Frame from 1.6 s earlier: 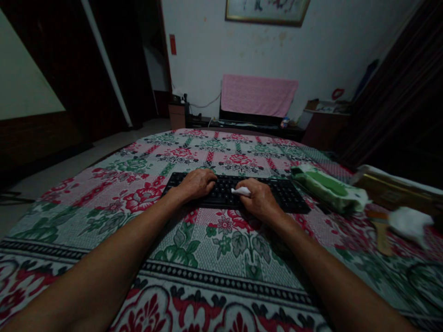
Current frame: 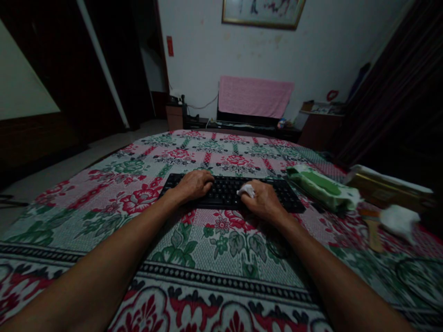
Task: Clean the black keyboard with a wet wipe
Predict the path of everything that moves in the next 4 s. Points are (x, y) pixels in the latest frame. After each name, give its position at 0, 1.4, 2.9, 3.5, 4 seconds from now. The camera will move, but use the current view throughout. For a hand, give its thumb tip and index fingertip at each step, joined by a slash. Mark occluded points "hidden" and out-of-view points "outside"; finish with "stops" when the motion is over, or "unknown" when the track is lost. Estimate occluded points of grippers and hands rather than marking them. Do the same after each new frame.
left hand: (211, 183)/(214, 182) (217, 185)/(217, 184) (224, 212)/(226, 180) (217, 212)/(223, 180) (222, 214)/(226, 180)
right hand: (244, 194)/(240, 193) (243, 201)/(238, 202) (246, 204)/(241, 204) (246, 202)/(241, 203) (243, 200)/(240, 199)

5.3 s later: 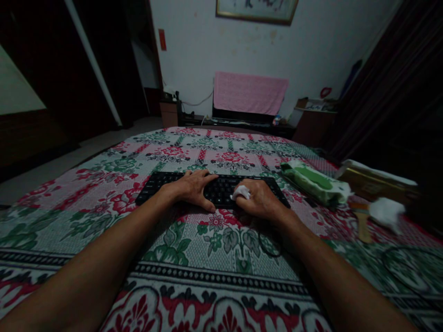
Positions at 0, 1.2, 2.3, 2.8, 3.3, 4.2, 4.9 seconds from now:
white wet wipe: (242, 192) (237, 191) (233, 188) (238, 188) (241, 188) (242, 188) (236, 193)
right hand: (239, 197)/(236, 198) (238, 196)/(232, 194) (234, 189)/(228, 186) (238, 191)/(233, 188) (241, 191)/(237, 188) (243, 191)/(239, 189) (236, 196)/(231, 194)

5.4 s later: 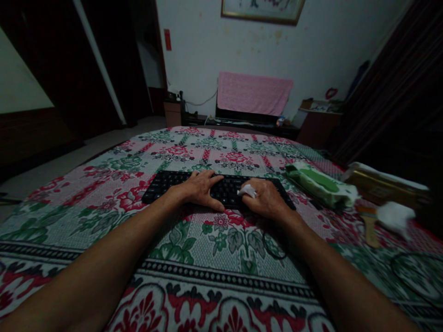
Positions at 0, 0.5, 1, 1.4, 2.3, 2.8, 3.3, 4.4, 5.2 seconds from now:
white wet wipe: (248, 191) (254, 189) (257, 191) (242, 197) (241, 201) (241, 201) (247, 200) (261, 195) (258, 195)
right hand: (246, 195)/(243, 194) (252, 194)/(247, 193) (256, 196)/(249, 194) (244, 199)/(237, 196) (243, 203)/(236, 200) (241, 204)/(235, 201) (246, 205)/(241, 201) (257, 199)/(253, 200) (255, 199)/(250, 198)

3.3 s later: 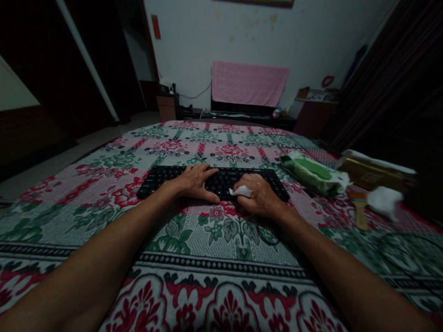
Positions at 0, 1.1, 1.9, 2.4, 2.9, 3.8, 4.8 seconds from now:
white wet wipe: (242, 191) (255, 186) (252, 186) (250, 185) (262, 173) (248, 182) (242, 182)
black keyboard: (213, 184) (212, 184) (207, 186) (205, 186) (204, 186) (193, 186) (193, 185)
left hand: (216, 200)/(218, 170) (217, 202)/(220, 168) (217, 206)/(223, 172) (219, 205)/(223, 172) (217, 207)/(222, 172) (206, 206)/(213, 169) (218, 206)/(221, 171)
right hand: (241, 195)/(235, 192) (252, 190)/(248, 191) (249, 190)/(245, 189) (248, 189)/(244, 189) (259, 178)/(251, 175) (248, 185)/(240, 182) (243, 185)/(237, 183)

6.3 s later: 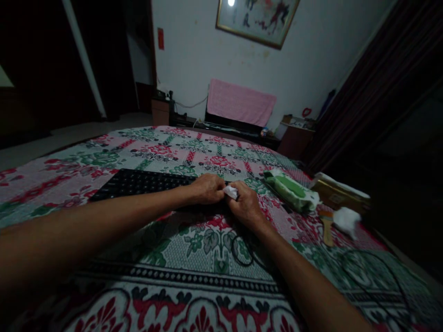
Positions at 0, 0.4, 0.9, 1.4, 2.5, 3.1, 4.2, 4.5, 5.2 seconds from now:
white wet wipe: (230, 192) (230, 184) (227, 190) (214, 182) (210, 193) (212, 195) (215, 191) stops
left hand: (223, 193)/(223, 197) (225, 184)/(226, 185) (229, 182)/(233, 178) (214, 184)/(218, 181) (207, 192)/(211, 191) (207, 193)/(212, 194) (211, 189)/(213, 188) stops
right hand: (230, 194)/(227, 193) (231, 191)/(228, 182) (229, 192)/(224, 181) (237, 213)/(236, 182) (225, 212)/(226, 183) (226, 212)/(230, 184) (223, 209)/(228, 184) (225, 211)/(226, 185) (228, 209)/(227, 188)

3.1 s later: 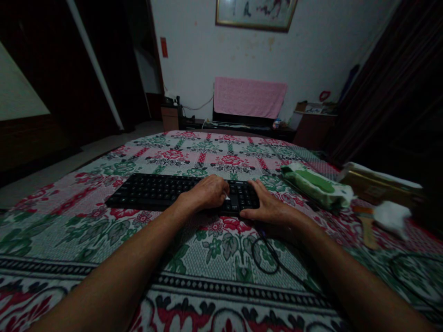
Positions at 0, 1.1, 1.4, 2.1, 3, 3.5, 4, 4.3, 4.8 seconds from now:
white wet wipe: (227, 196) (230, 191) (229, 190) (228, 192) (218, 197) (216, 197) (220, 200) (219, 201) (226, 202)
left hand: (222, 195)/(227, 195) (226, 190)/(227, 189) (226, 189)/(226, 187) (226, 191)/(227, 190) (215, 198)/(215, 199) (212, 197)/(213, 197) (216, 202)/(218, 203) (215, 202)/(217, 204) (222, 203)/(224, 204)

